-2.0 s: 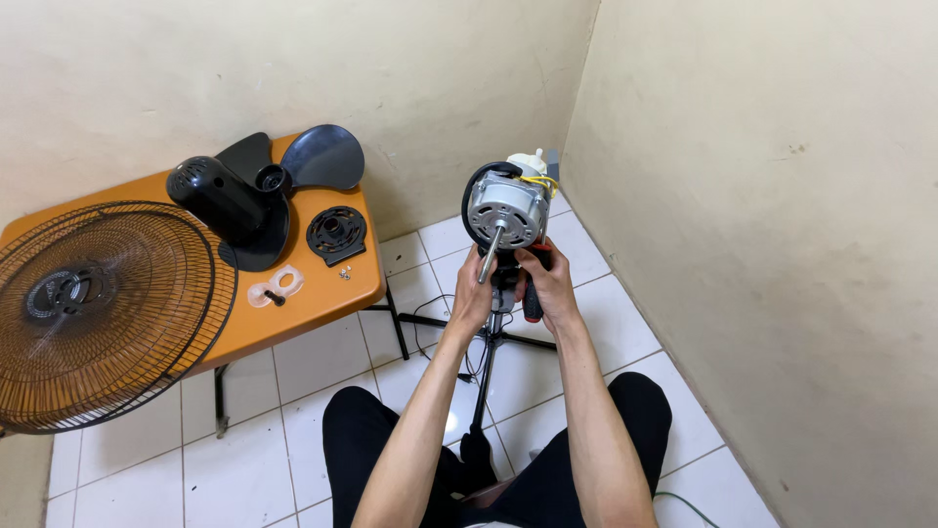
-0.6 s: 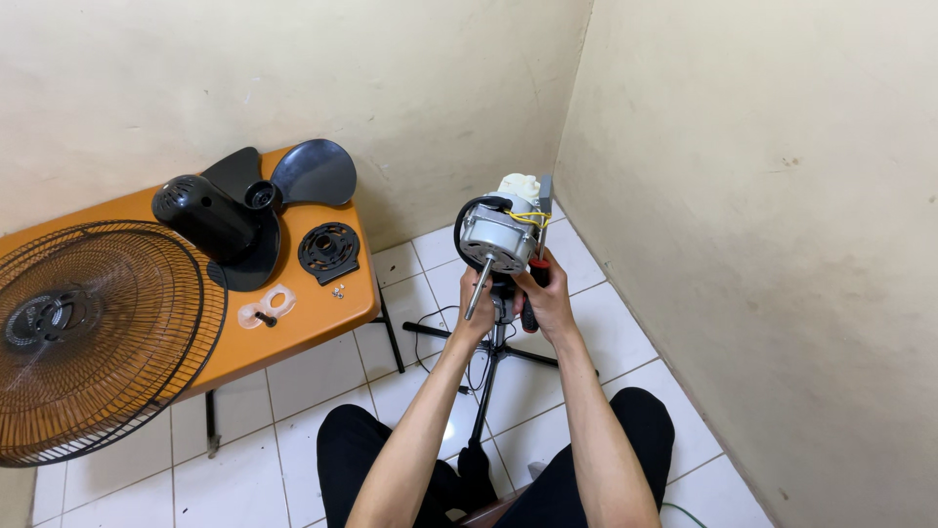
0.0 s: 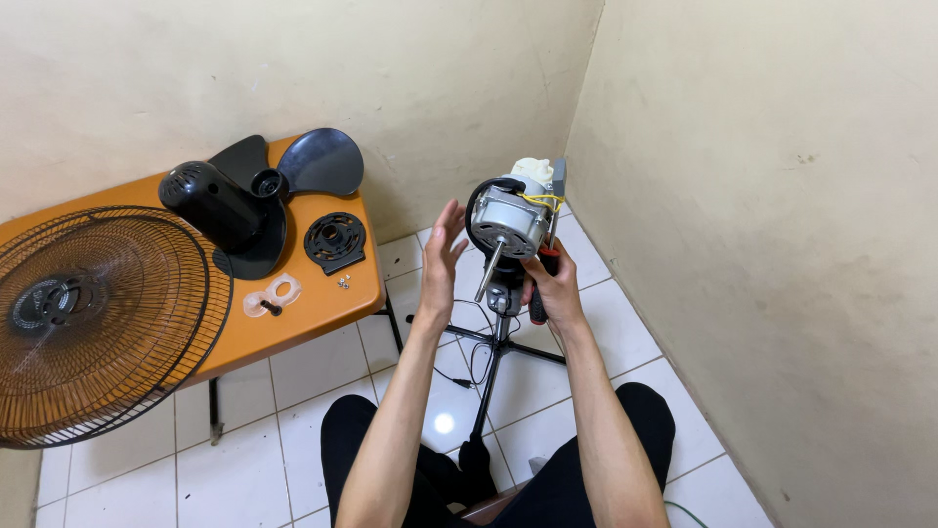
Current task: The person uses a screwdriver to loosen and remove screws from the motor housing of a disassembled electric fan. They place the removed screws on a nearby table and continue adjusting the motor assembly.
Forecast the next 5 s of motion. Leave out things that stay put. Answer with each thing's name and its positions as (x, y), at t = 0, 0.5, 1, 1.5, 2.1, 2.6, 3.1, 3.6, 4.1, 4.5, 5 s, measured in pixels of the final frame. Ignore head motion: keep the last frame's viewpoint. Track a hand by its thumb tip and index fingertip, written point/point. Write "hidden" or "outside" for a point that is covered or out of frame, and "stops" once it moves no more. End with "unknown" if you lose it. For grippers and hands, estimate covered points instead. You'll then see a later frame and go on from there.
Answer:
red and black screwdriver: (548, 257) (605, 239) (575, 193) (576, 198) (582, 191) (579, 188) (570, 256) (548, 262) (541, 271) (538, 260) (539, 273)
silver fan motor assembly on stand: (511, 219) (513, 193) (514, 196) (515, 195) (522, 188) (521, 182) (525, 174) (521, 178) (515, 188) (513, 179) (507, 187)
left hand: (439, 229)/(453, 203) (501, 223)/(470, 164) (502, 235)/(467, 171) (500, 231)/(484, 164) (505, 200)/(497, 157) (507, 190)/(498, 154) (487, 245)/(486, 227) (496, 250)/(498, 237) (494, 255)/(492, 236) (523, 264)/(485, 231) (528, 260)/(485, 247)
right hand: (522, 255)/(526, 242) (583, 223)/(585, 212) (527, 197)/(554, 182) (528, 197)/(554, 192) (529, 198)/(558, 186) (531, 192)/(558, 187) (558, 243)/(555, 252) (527, 249)/(527, 253) (527, 256)/(523, 253) (526, 243)/(517, 242) (527, 263)/(517, 255)

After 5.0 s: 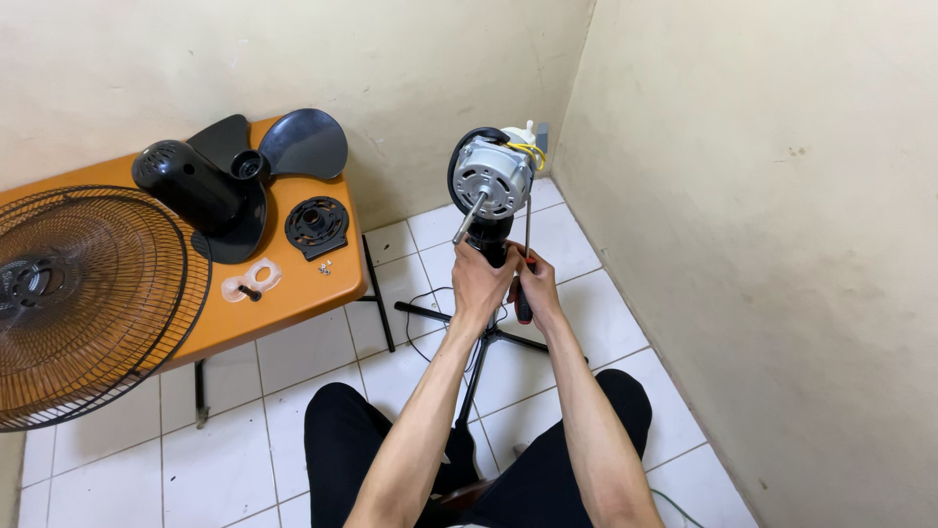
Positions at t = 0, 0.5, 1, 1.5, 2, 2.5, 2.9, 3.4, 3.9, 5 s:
red and black screwdriver: (526, 264) (524, 265) (516, 279) (520, 268) (520, 269) (525, 273) (533, 254) (538, 243) (534, 279) (508, 310)
silver fan motor assembly on stand: (494, 175) (490, 184) (481, 189) (480, 187) (493, 189) (500, 185) stops
left hand: (514, 251)/(471, 237) (498, 271)/(486, 239) (481, 272)/(469, 242) (466, 260)/(474, 230) (472, 251)/(465, 235) (481, 235)/(491, 229) (506, 251)/(488, 224) (496, 246)/(496, 230) (501, 248)/(498, 230) (508, 256)/(496, 217)
right hand: (514, 254)/(505, 245) (514, 248)/(504, 244) (502, 263)/(498, 249) (509, 228)/(505, 240) (512, 230)/(504, 247) (521, 259)/(507, 263) (526, 235)/(517, 235) (523, 232)/(519, 231) (529, 278)/(534, 259) (504, 310)/(509, 297)

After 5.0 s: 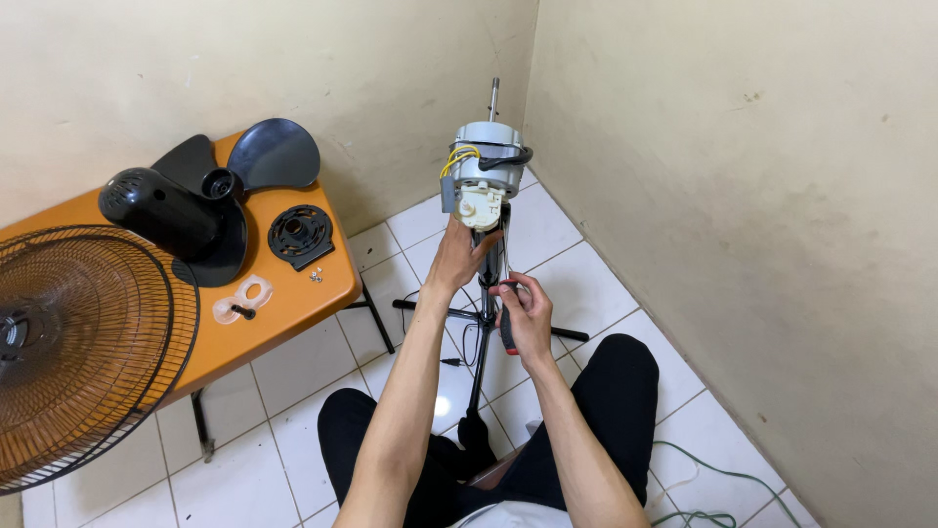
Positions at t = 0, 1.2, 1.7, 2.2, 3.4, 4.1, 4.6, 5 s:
left hand: (499, 234)/(482, 198) (504, 228)/(486, 199) (504, 235)/(496, 216) (494, 237)/(485, 218) stops
right hand: (504, 287)/(506, 274) (517, 278)/(509, 273) (519, 279)/(509, 276) (526, 283)/(506, 279) (512, 289)/(505, 283) (508, 289)/(505, 274) (527, 283)/(514, 273) (524, 280)/(501, 289)

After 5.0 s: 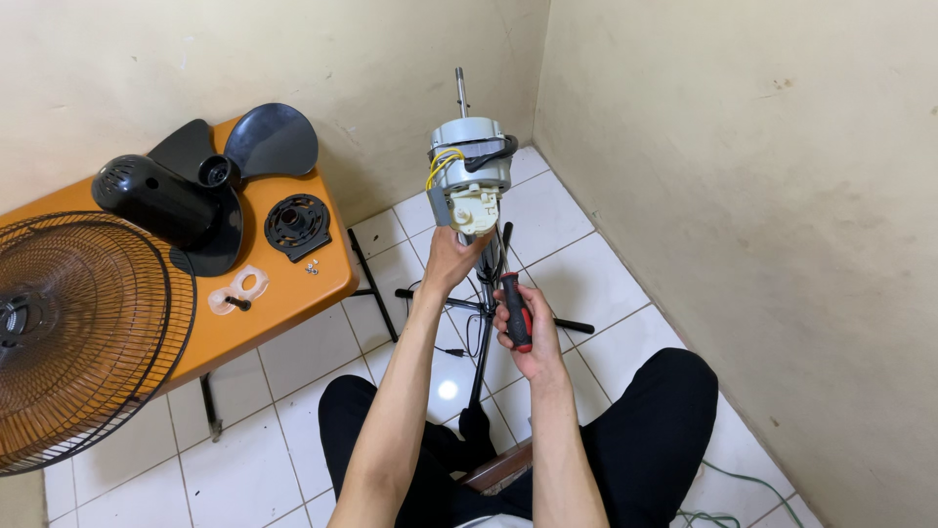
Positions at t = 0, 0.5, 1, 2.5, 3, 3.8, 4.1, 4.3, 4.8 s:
right hand: (521, 282)/(497, 291) (511, 289)/(498, 293) (516, 290)/(496, 291) (504, 289)/(502, 282) (513, 286)/(498, 293) (503, 292)/(504, 277) (515, 290)/(491, 284) stops

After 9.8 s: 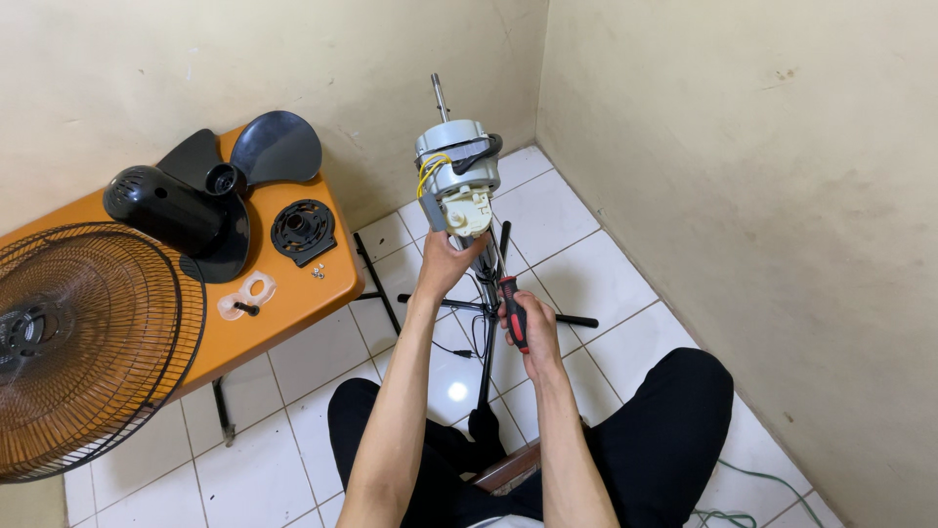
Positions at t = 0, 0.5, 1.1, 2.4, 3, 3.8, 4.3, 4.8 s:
right hand: (519, 292)/(501, 293) (520, 293)/(498, 291) (515, 295)/(504, 290) (514, 294)/(503, 287) (515, 294)/(508, 275) (522, 297)/(517, 284) (527, 289)/(512, 291) (532, 292)/(522, 299)

